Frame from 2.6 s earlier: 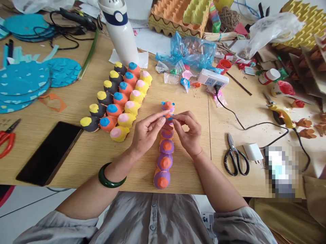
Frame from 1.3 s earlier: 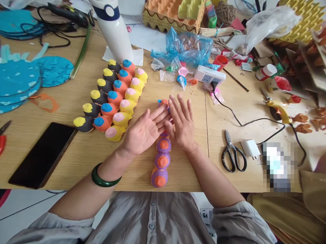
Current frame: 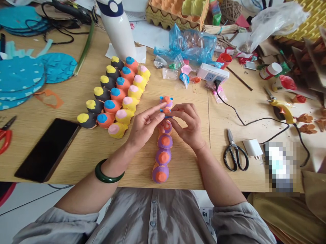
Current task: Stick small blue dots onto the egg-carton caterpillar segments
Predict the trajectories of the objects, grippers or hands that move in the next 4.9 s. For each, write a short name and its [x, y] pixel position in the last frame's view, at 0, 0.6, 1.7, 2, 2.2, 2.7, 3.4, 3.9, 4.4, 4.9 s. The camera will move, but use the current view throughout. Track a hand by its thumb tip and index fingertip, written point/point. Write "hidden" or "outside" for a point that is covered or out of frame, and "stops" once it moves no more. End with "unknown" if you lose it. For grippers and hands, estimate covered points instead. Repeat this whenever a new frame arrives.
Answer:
left hand: [168, 114]/[170, 105] [169, 115]/[167, 119] [170, 115]/[167, 118] [169, 112]/[169, 119] [170, 115]/[168, 121] [169, 114]/[167, 121] [168, 116]/[167, 119] [166, 112]/[167, 121] [166, 112]/[167, 127] [166, 112]/[167, 126]

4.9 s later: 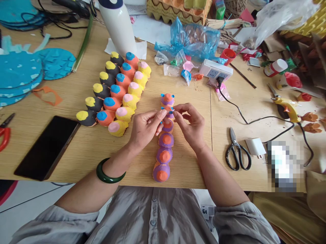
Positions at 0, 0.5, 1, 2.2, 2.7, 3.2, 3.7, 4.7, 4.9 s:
small blue clay dot: [171, 113] [171, 112] [171, 113] [173, 112] [169, 113] [169, 114] [177, 113] [174, 122] [174, 123]
left hand: [167, 110]/[169, 124] [170, 112]/[171, 115] [169, 113]/[171, 115] [167, 110]/[169, 110] [167, 113]/[171, 113] [167, 111]/[170, 110] [161, 105]/[165, 108] [171, 116]/[174, 118] [171, 116]/[173, 118]
right hand: [172, 112]/[172, 113] [172, 111]/[173, 115] [171, 113]/[171, 116] [173, 113]/[171, 114] [170, 116]/[167, 117] [169, 112]/[169, 117] [175, 111]/[179, 117] [171, 121]/[174, 127] [171, 121]/[174, 126]

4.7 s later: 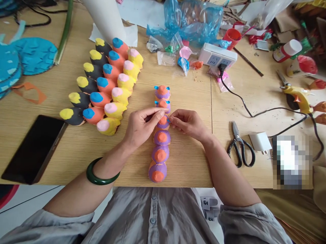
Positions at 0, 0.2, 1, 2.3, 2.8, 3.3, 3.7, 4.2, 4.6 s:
small blue clay dot: hidden hidden hidden hidden hidden hidden [159, 123] [167, 119] [172, 117]
left hand: [165, 111]/[170, 114] [165, 111]/[169, 113] [167, 116]/[169, 110] [165, 113]/[168, 110] [166, 113]/[168, 109] [147, 94]/[160, 99] [136, 89]/[173, 96] [150, 103]/[170, 96] [175, 122]/[177, 114]
right hand: [165, 117]/[170, 123] [165, 116]/[170, 122] [162, 117]/[169, 122] [174, 116]/[169, 118] [178, 111]/[170, 115] [191, 104]/[183, 104] [165, 125]/[159, 116] [169, 123]/[165, 123] [174, 121]/[171, 118]

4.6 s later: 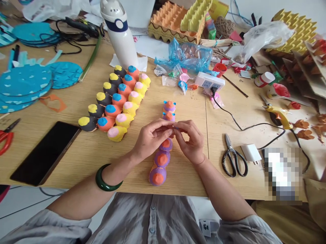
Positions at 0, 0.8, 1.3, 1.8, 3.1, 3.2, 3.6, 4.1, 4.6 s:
small blue clay dot: [173, 127] [173, 128] [174, 128] [174, 127] [172, 129] [171, 129] [181, 121] [173, 125] [171, 124]
left hand: [175, 131]/[177, 125] [175, 127]/[173, 131] [175, 127]/[172, 132] [174, 127]/[171, 131] [173, 128]/[172, 132] [172, 129]/[171, 132] [168, 121]/[169, 121] [171, 124]/[170, 126] [169, 122]/[170, 128]
right hand: [174, 130]/[172, 128] [174, 130]/[171, 129] [175, 130]/[172, 124] [173, 131]/[171, 127] [174, 131]/[169, 129] [173, 131]/[168, 130] [183, 120]/[178, 122] [177, 124]/[174, 125] [175, 124]/[172, 128]

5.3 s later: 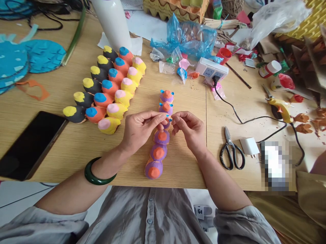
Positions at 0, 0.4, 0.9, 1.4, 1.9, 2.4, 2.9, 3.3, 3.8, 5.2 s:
left hand: [168, 114]/[167, 119] [167, 114]/[168, 120] [171, 118]/[172, 118] [170, 117]/[170, 117] [168, 120]/[173, 117] [169, 122]/[176, 118] [174, 124]/[176, 117] [174, 124]/[174, 118] [170, 123]/[175, 118] [166, 122]/[173, 120]
right hand: [173, 115]/[172, 118] [173, 117]/[173, 118] [171, 118]/[172, 118] [171, 119]/[171, 118] [171, 120]/[172, 119] [172, 120]/[172, 116] [174, 121]/[171, 119] [175, 122]/[169, 118] [175, 122]/[171, 117] [178, 121]/[172, 116]

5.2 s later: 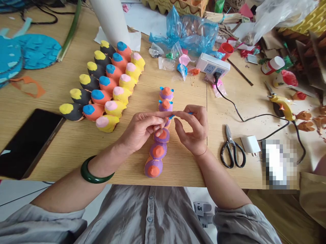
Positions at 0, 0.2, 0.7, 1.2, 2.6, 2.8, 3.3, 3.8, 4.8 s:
small blue clay dot: [172, 117] [171, 117] [173, 115] [172, 116] [164, 112] [158, 116] stops
left hand: [165, 120]/[173, 118] [164, 120]/[173, 118] [168, 118]/[172, 111] [172, 117]/[172, 113] [164, 111]/[162, 113] [160, 115]/[156, 116] stops
right hand: [178, 118]/[172, 113] [177, 118]/[172, 115] [176, 116]/[174, 116] [175, 116]/[173, 116] [180, 110]/[174, 108] [182, 106]/[178, 108] [181, 106]/[178, 108] stops

